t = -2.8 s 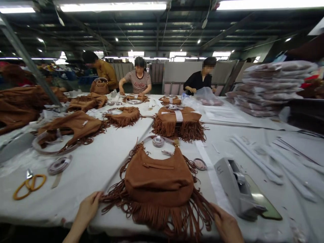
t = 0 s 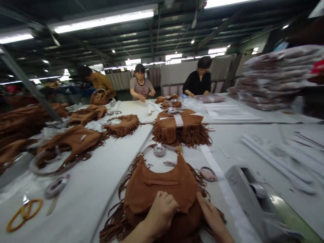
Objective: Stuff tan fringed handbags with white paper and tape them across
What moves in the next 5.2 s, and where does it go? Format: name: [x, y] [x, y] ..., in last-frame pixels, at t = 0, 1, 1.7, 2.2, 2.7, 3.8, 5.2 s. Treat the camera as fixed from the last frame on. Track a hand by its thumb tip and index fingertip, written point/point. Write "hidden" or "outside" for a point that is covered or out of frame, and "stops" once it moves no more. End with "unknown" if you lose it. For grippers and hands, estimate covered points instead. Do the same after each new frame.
tan fringed suede handbag: [162, 197] [157, 195] [142, 180] [156, 190] [154, 190] [154, 191] [155, 195]
left hand: [167, 200]/[171, 205] [122, 177]/[123, 180] [120, 178]/[122, 182] [124, 183]/[124, 189] [162, 201]/[160, 186] [163, 197]/[166, 188] [140, 221]/[146, 205]
right hand: [196, 191]/[189, 194] [189, 185]/[190, 187] unknown

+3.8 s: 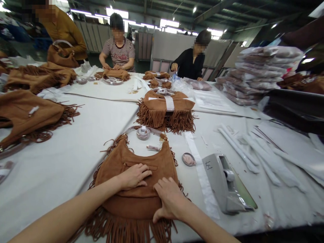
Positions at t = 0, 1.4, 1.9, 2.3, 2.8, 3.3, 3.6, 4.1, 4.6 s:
tan fringed suede handbag: [139, 179] [139, 183] [136, 186] [136, 185] [139, 184] [138, 192] stops
left hand: [148, 184]/[152, 175] [121, 209]/[128, 192] [123, 202]/[117, 203] [118, 211]/[121, 198] [112, 214]/[122, 191] [110, 214]/[112, 214] [108, 215]/[128, 195] [134, 214]/[138, 218] [133, 214]/[136, 220]
right hand: [152, 218]/[157, 193] [170, 208]/[170, 191] [178, 203]/[183, 179] [166, 221]/[167, 191] [152, 215]/[157, 191] [154, 212]/[163, 208] [156, 209]/[154, 201] [169, 226]/[169, 198] [164, 220]/[167, 198]

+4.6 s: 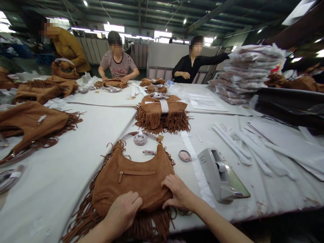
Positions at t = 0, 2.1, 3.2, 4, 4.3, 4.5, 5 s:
tan fringed suede handbag: [136, 185] hidden hidden [132, 190] [130, 188] [131, 190] [135, 188]

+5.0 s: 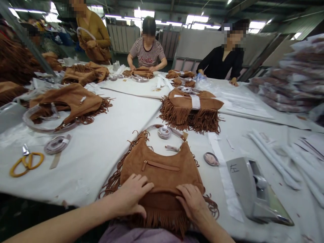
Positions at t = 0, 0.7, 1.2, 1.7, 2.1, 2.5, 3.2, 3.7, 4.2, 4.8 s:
left hand: [147, 210]/[151, 188] [156, 202]/[155, 203] [147, 192]/[143, 192] [147, 180]/[140, 180] [139, 182]/[132, 183] [142, 176]/[135, 178] [145, 174]/[146, 167] [143, 169]/[147, 166] [145, 170]/[150, 169] [164, 192]/[176, 186]
right hand: [179, 195]/[177, 191] [177, 207]/[176, 203] [177, 197]/[184, 200] [178, 186]/[184, 193] [178, 185]/[184, 192] [179, 182]/[184, 189] [183, 180]/[180, 178] [184, 180]/[179, 176] [176, 181]/[179, 176] [189, 171]/[197, 165]

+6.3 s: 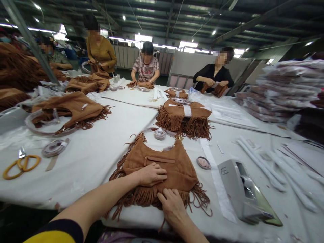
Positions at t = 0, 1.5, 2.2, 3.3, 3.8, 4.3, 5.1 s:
tan fringed suede handbag: [159, 171] [159, 173] [161, 172] [161, 167] [162, 165] [160, 169] [159, 171]
left hand: [162, 182]/[168, 179] [156, 201]/[168, 180] [157, 200]/[169, 180] [166, 151]/[158, 156] [161, 153]/[160, 155] [161, 151]/[161, 153] [151, 178]/[145, 179]
right hand: [162, 200]/[158, 197] [180, 205]/[171, 195] [180, 208]/[181, 191] [151, 177]/[156, 168] unknown

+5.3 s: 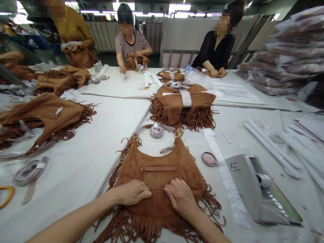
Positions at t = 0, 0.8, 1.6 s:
left hand: [151, 193]/[145, 200] [155, 199]/[166, 194] [152, 200]/[166, 196]
right hand: [168, 187]/[167, 191] [166, 180]/[165, 178] [174, 190]/[173, 180]

